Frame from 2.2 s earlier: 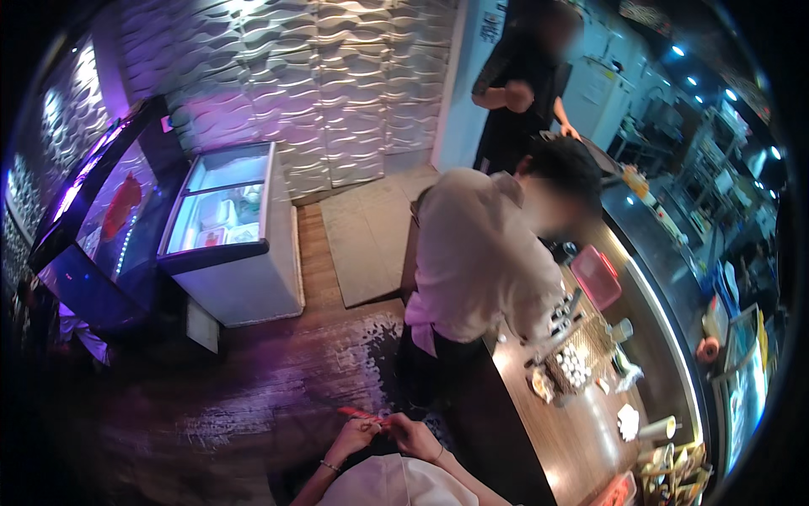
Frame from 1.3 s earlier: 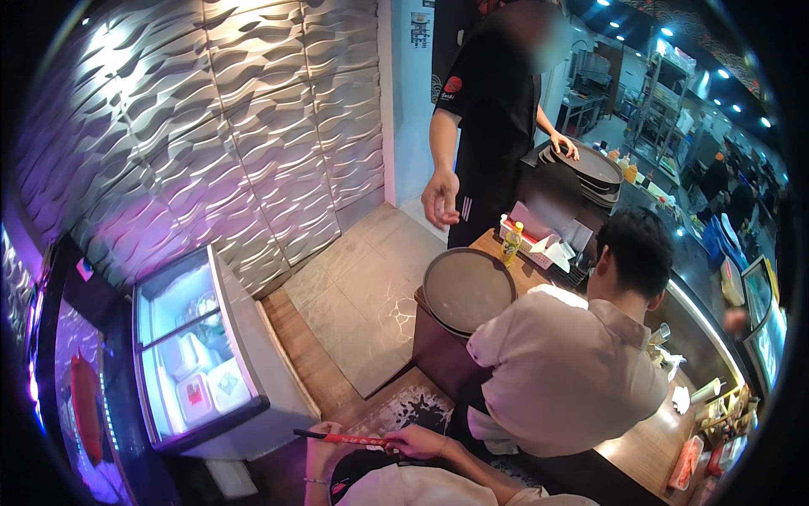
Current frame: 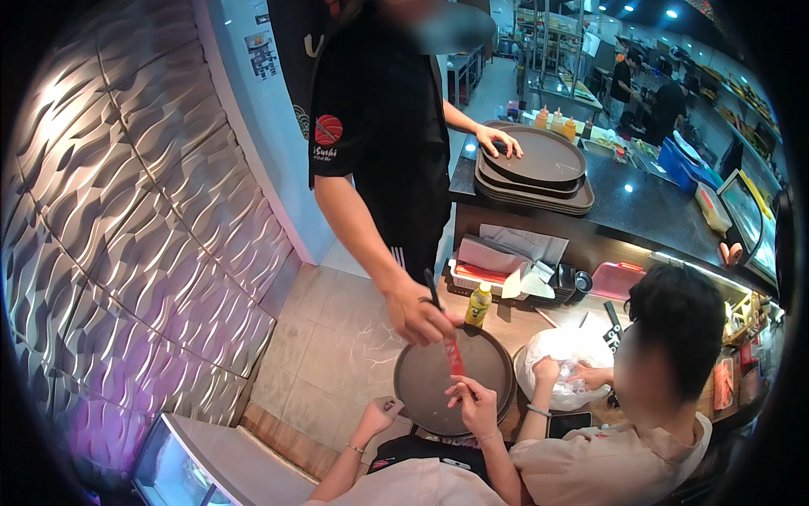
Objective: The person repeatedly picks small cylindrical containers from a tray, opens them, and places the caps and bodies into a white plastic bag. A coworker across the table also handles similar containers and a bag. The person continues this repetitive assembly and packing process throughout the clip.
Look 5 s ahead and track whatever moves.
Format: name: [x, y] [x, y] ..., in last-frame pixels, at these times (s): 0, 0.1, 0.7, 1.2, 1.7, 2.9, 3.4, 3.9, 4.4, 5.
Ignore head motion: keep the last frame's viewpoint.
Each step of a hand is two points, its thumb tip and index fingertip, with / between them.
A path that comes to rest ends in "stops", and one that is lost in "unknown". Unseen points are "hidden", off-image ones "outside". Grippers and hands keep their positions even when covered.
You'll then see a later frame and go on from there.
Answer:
black chopsticks in red sleeve: [446, 331] [454, 304] hidden hidden hidden hidden hidden hidden hidden hidden
small clear bottle stopper: hidden hidden hidden hidden hidden hidden [696, 432] [687, 400] hidden hidden
left hand: [401, 405]/[400, 407] [397, 397]/[394, 399] [373, 406]/[375, 409] [423, 472]/[424, 469] outside [655, 466]/[651, 467] [624, 416]/[613, 410] [610, 404]/[597, 400] [615, 407]/[608, 399] [612, 413]/[609, 402]
right hand: [460, 385]/[451, 381] [466, 378]/[458, 374] [474, 472]/[477, 474] [425, 479]/[429, 470] outside [675, 500]/[676, 496] [697, 431]/[695, 429] [687, 398]/[684, 397] [626, 404]/[625, 403] [617, 404]/[616, 405]

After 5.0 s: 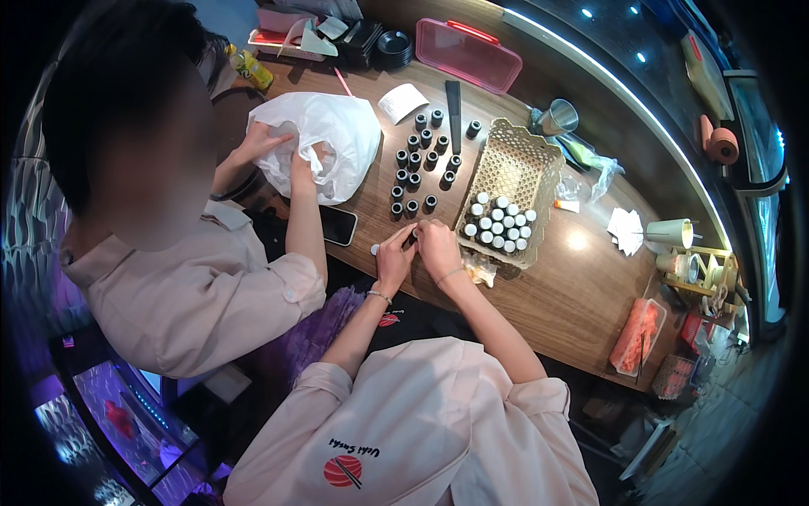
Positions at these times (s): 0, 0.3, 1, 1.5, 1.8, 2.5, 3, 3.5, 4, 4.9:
small dark sauce bottle: [411, 238] [412, 238] [414, 225] [484, 233] [502, 251] [511, 249] [515, 255] [526, 262] [517, 261] [511, 265]
white screw cap: hidden hidden hidden hidden hidden [428, 234] [454, 240] hidden hidden hidden
small clear bottle stopper: hidden hidden [414, 221] [478, 225] [494, 243] [498, 232] [503, 243] [510, 253] [500, 253] [494, 257]
left hand: [417, 243]/[414, 224] [418, 242]/[414, 223] [424, 232]/[412, 215] [482, 248]/[483, 216] [494, 269]/[498, 229] [407, 171]/[439, 174] [494, 246]/[495, 218] [497, 259]/[508, 247] [492, 270]/[506, 258] [492, 266]/[494, 257]
right hand: [420, 231]/[421, 233] [420, 230]/[422, 233] [443, 232]/[440, 231] [495, 240]/[471, 222] [507, 259]/[481, 233] [498, 266]/[490, 238] [500, 273]/[499, 242] [496, 276]/[504, 241] [483, 270]/[494, 236] [478, 271]/[488, 242]

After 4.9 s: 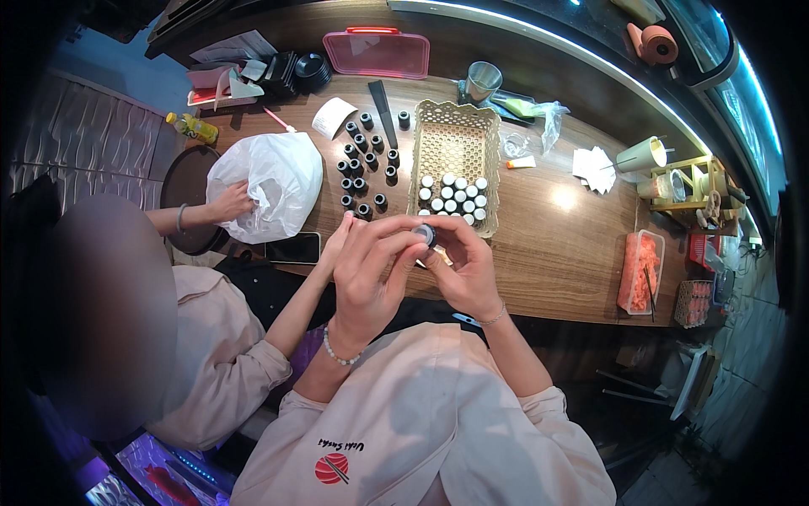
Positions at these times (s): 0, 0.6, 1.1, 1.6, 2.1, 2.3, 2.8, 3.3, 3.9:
small dark sauce bottle: [425, 237] [428, 236] [434, 245] [436, 250] [431, 241] [439, 231] [412, 232] [420, 240] [432, 260]
white screw cap: hidden hidden hidden hidden hidden [371, 212] [384, 216] [400, 228] [413, 258]
small clear bottle stopper: [423, 234] [427, 233] [428, 235] [429, 236] [431, 238] [439, 226] [406, 226] hidden hidden
left hand: [419, 244]/[415, 234] [417, 250]/[422, 233] [419, 261]/[435, 238] [413, 270]/[439, 244] [417, 256]/[418, 218] [358, 194]/[369, 171] [348, 206]/[391, 177] [403, 234]/[411, 189] [423, 274]/[420, 240]
right hand: [417, 252]/[419, 222] [420, 252]/[420, 221] [429, 259]/[422, 220] [431, 264]/[426, 218] [423, 263]/[423, 210] [428, 255]/[425, 206] [409, 258]/[413, 214] [411, 259]/[420, 226] [425, 276]/[431, 239]

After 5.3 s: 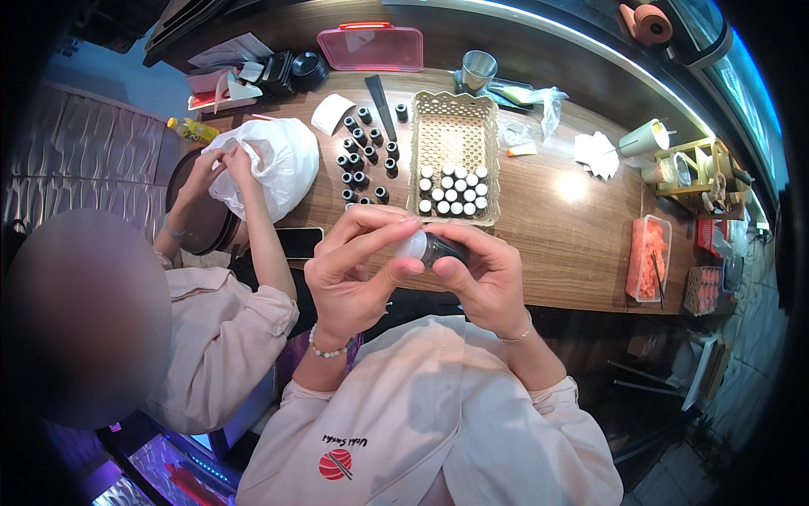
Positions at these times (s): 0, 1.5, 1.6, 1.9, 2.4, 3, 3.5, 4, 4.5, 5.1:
small dark sauce bottle: [441, 250] [471, 263] [475, 263] [479, 254] [487, 256] [433, 139] [440, 156] [430, 162] stops
white screw cap: [412, 245] [464, 264] [465, 261] [469, 254] [481, 257] hidden hidden [430, 159] stops
left hand: [428, 272]/[414, 222] [456, 281]/[469, 250] [455, 283]/[477, 256] [464, 272]/[471, 242] [473, 273]/[486, 244] [437, 145]/[437, 136] [443, 162]/[440, 159] [285, 203]/[274, 199] [318, 191]/[307, 184] [379, 254]/[370, 244]
right hand: [429, 266]/[421, 228] [471, 237]/[462, 261] [472, 237]/[470, 261] [480, 230]/[470, 250] [491, 231]/[483, 251] [533, 214]/[491, 223] [556, 223]/[525, 229] [537, 210]/[520, 215] [534, 219]/[522, 222] [497, 219]/[487, 223]

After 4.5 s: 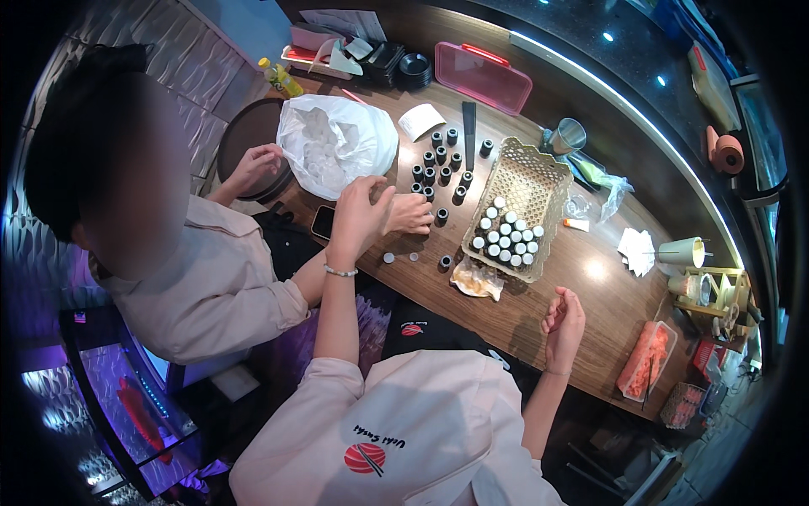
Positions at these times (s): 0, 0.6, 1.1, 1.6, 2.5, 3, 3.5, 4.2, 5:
small dark sauce bottle: [441, 218] [441, 218] [441, 218] [441, 218] [441, 218] [446, 215] [477, 179] [547, 154] [547, 177]
small clear bottle stopper: [413, 257] [413, 257] [417, 256] [453, 267] [532, 290] [530, 289] [533, 278] [619, 200] [566, 170]
left hand: [390, 190]/[381, 179] [418, 269]/[412, 257] [419, 259]/[415, 252] [473, 290]/[474, 273] [445, 226]/[438, 213] [451, 220]/[441, 207] [484, 191]/[470, 171] [553, 181]/[543, 134] [555, 202]/[552, 159]
right hand: [570, 291]/[558, 289] [540, 280]/[529, 280] [511, 280]/[502, 279] [479, 279]/[476, 278] [533, 289]/[530, 285] [531, 287]/[528, 283] [534, 276]/[531, 271] [622, 198]/[613, 189] [580, 166]/[569, 151]

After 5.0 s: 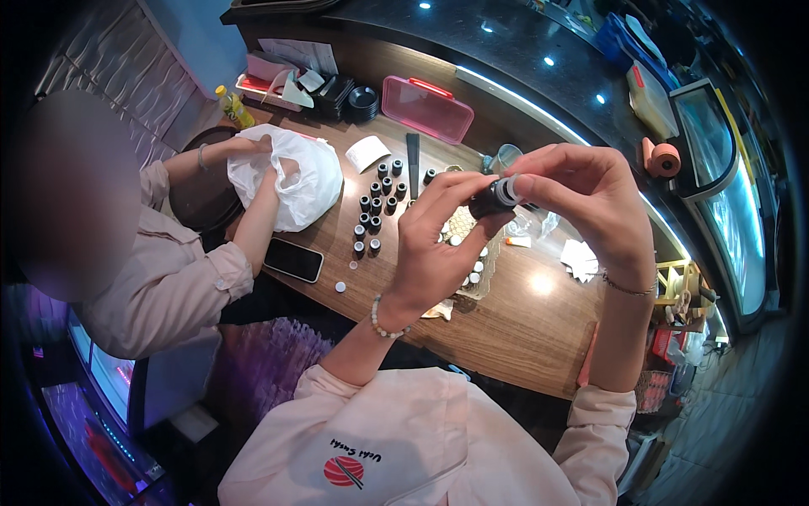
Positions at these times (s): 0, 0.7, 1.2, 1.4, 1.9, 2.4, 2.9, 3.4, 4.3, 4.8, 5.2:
small dark sauce bottle: [494, 197] [501, 200] [500, 205] [500, 205] [502, 210] [492, 194] [466, 212] [521, 279] [435, 276] [445, 268] [448, 272]
white screw cap: [340, 287] [340, 287] [340, 287] [340, 287] [340, 287] [340, 287] [340, 287] [340, 287] [405, 263] [425, 257] [429, 259]
small clear bottle stopper: [511, 190] [515, 194] [512, 198] [512, 198] [512, 203] [499, 183] [471, 204] [530, 272] [428, 271] hidden hidden
left hand: [501, 219]/[498, 182] [502, 220]/[506, 181] [501, 223]/[507, 183] [503, 223]/[506, 185] [507, 230]/[510, 190] [501, 215]/[498, 172] [471, 238]/[469, 184] [326, 258]/[317, 252] [402, 276]/[409, 250] [421, 271]/[428, 244] [430, 269]/[431, 245]
right hand: [522, 185]/[513, 174] [521, 191]/[525, 188] [526, 192]/[531, 185] [525, 191]/[533, 186] [528, 191]/[527, 181] [515, 167]/[523, 165] [480, 231]/[446, 208] [523, 292]/[500, 271] [435, 296]/[431, 269] [436, 290]/[445, 254] [436, 291]/[445, 256]

